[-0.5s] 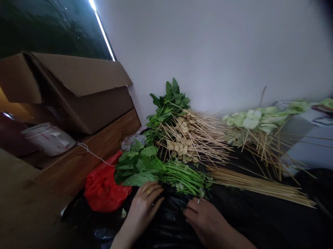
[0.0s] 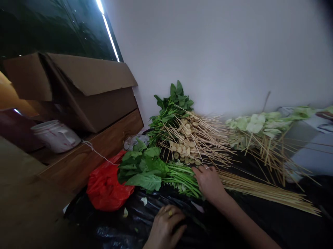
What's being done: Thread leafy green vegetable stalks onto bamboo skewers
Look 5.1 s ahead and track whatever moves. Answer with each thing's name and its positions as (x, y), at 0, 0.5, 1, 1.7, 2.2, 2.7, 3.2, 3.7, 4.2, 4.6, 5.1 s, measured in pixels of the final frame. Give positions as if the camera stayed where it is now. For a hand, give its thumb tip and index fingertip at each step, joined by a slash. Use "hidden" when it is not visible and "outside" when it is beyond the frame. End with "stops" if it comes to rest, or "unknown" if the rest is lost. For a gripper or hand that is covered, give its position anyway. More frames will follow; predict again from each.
leafy green stalk: hidden (153, 147) (176, 146) (173, 148) (171, 155) (173, 152) (171, 162) (171, 160) (171, 166) (169, 167) (167, 164)
left hand: (185, 226)/(188, 220) (183, 222)/(187, 219) (172, 193)/(184, 212) (187, 180)/(193, 176) (187, 185)/(189, 186) (168, 171)/(171, 178) (169, 167)/(172, 165) (162, 166)/(166, 160) (161, 170)/(165, 164) (159, 170)/(161, 170) (141, 166)/(147, 171)
right hand: (197, 175)/(192, 171) (216, 158)/(209, 152) (202, 165)/(201, 175) (196, 173)/(195, 179) (195, 171)/(191, 178) (194, 175)/(189, 180) (194, 191)/(195, 189) (204, 182)/(199, 180) (208, 172)/(204, 176) (209, 173)/(203, 177) (200, 177)/(196, 179)

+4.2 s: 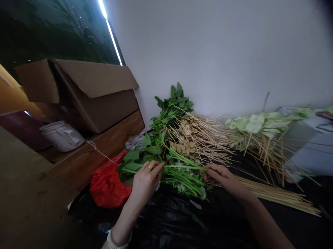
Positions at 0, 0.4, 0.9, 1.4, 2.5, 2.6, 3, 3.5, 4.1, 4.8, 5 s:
leafy green stalk: (171, 165) (168, 166) (166, 163) (165, 166) (170, 158) (169, 158) (167, 159) (163, 163) (160, 168) (165, 169) (161, 167)
left hand: (161, 168)/(165, 163) (159, 169)/(160, 169) (142, 164)/(147, 169) (176, 182)/(176, 181) (162, 166)/(161, 165) (166, 166)/(165, 161) (172, 168)/(171, 167) (151, 161)/(154, 161) (164, 178)/(169, 174) (161, 166)/(160, 169) (151, 160)/(150, 164)
right hand: (206, 171)/(202, 175) (206, 172)/(202, 176) (199, 176)/(194, 178) (189, 182)/(187, 185) (194, 178)/(191, 179) (192, 180)/(189, 182) (190, 183)/(187, 184) (189, 185)/(185, 182) (193, 184)/(185, 177) (189, 182)/(184, 184) (192, 177)/(190, 182)

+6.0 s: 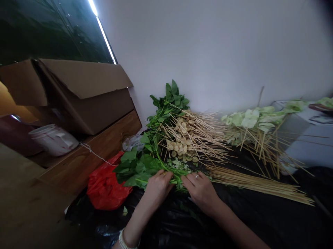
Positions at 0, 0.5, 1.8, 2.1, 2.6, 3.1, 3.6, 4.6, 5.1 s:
leafy green stalk: (164, 170) (163, 170) (165, 150) (163, 167) (163, 171) (156, 166) (159, 167) (160, 168) (166, 181)
small yellowish wilted leaf: hidden hidden hidden hidden (157, 163) (103, 170) (106, 207) stops
left hand: (171, 182)/(172, 180) (174, 180)/(175, 182) (154, 165)/(148, 169) (151, 161)/(153, 160) (165, 169)/(163, 173) (115, 167)/(114, 176) (140, 166)/(144, 166) (139, 174)/(141, 175) (163, 185)/(173, 179)
right hand: (184, 182)/(181, 177) (185, 182)/(182, 177) (226, 154)/(219, 161) (211, 173)/(206, 178) (187, 197)/(181, 198) (200, 180)/(194, 184) (199, 188)/(193, 194) (201, 184)/(195, 190) (193, 197)/(187, 203)

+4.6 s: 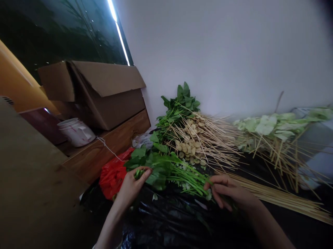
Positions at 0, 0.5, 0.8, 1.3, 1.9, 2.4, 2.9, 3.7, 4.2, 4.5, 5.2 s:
leafy green stalk: (169, 166) (175, 179) (170, 172) (170, 178) (155, 181) (168, 194) (167, 200) (146, 196) (147, 201) (146, 201) (162, 193)
leafy green stalk: hidden hidden hidden hidden hidden hidden hidden hidden (177, 173) (177, 155) (180, 145)
left hand: (150, 170)/(150, 171) (172, 183)/(182, 179) (158, 173)/(161, 171) (162, 183)/(164, 185) (148, 164)/(149, 172) (196, 190)/(190, 192) unknown
right hand: (211, 186)/(203, 191) (202, 198)/(195, 203) (219, 174)/(201, 177) (210, 179)/(200, 175) (202, 181)/(199, 175) (198, 188)/(194, 184) (195, 189)/(197, 193) (202, 175)/(198, 171) (198, 183)/(196, 182) (205, 172)/(203, 166) (209, 166)/(205, 163)

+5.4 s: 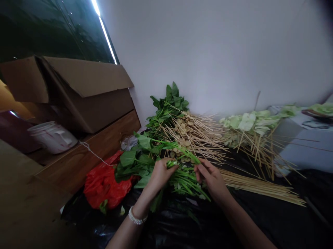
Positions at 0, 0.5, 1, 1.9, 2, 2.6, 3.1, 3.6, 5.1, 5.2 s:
leafy green stalk: (156, 190) (155, 190) (154, 191) (157, 194) (156, 194) (147, 186) (150, 187) stops
leafy green stalk: (166, 145) (168, 145) (166, 153) (165, 160) (163, 161) (163, 150) (165, 155) (165, 152) (167, 159) (167, 158)
left hand: (178, 165)/(178, 163) (169, 160)/(168, 166) (162, 170)/(161, 176) (176, 168)/(176, 169) (174, 167)/(175, 170) (140, 153)/(142, 158) (152, 160)/(155, 156) (147, 159)/(149, 161) (180, 180)/(181, 180) (177, 176)/(178, 177)
right hand: (198, 164)/(194, 161) (199, 163)/(195, 160) (195, 166)/(192, 159) (189, 172)/(185, 165) (189, 172)/(185, 166) (198, 163)/(195, 164) (196, 164)/(192, 166) (191, 168)/(190, 172) (186, 173)/(186, 180) (187, 173)/(186, 179)

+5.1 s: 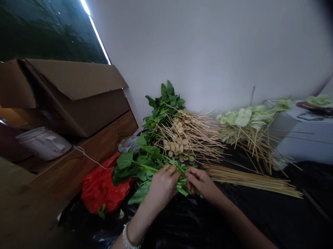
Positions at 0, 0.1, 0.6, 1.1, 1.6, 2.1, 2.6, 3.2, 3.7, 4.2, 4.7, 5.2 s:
leafy green stalk: (148, 190) (147, 190) (154, 192) (148, 190) (146, 187) (147, 185) (151, 188) (148, 190) (130, 160) (112, 211) (168, 209) (165, 193)
leafy green stalk: (164, 159) (164, 159) (167, 163) (165, 167) (165, 170) (172, 182) (172, 190) (175, 188) hidden hidden hidden hidden
single green leaf with stem: hidden hidden hidden hidden hidden hidden hidden hidden hidden hidden (183, 134) (174, 143)
left hand: (178, 180)/(179, 180) (175, 177)/(176, 177) (157, 166)/(159, 165) (180, 179)/(182, 175) (177, 185)/(176, 184) (177, 184)/(175, 186) (178, 183)/(175, 189) (178, 179)/(178, 184) (120, 145)/(121, 147) (137, 193)/(136, 183) (184, 210)/(188, 206) (199, 227)/(200, 198)
right hand: (183, 173)/(184, 179) (184, 173)/(184, 179) (187, 170)/(185, 171) (184, 180)/(182, 184) (181, 185)/(187, 194) (180, 183)/(185, 194) (180, 185)/(181, 195) (181, 180)/(183, 190) (196, 165)/(192, 156) (194, 187)/(195, 190) (199, 161)/(200, 163) (193, 165)/(193, 166)

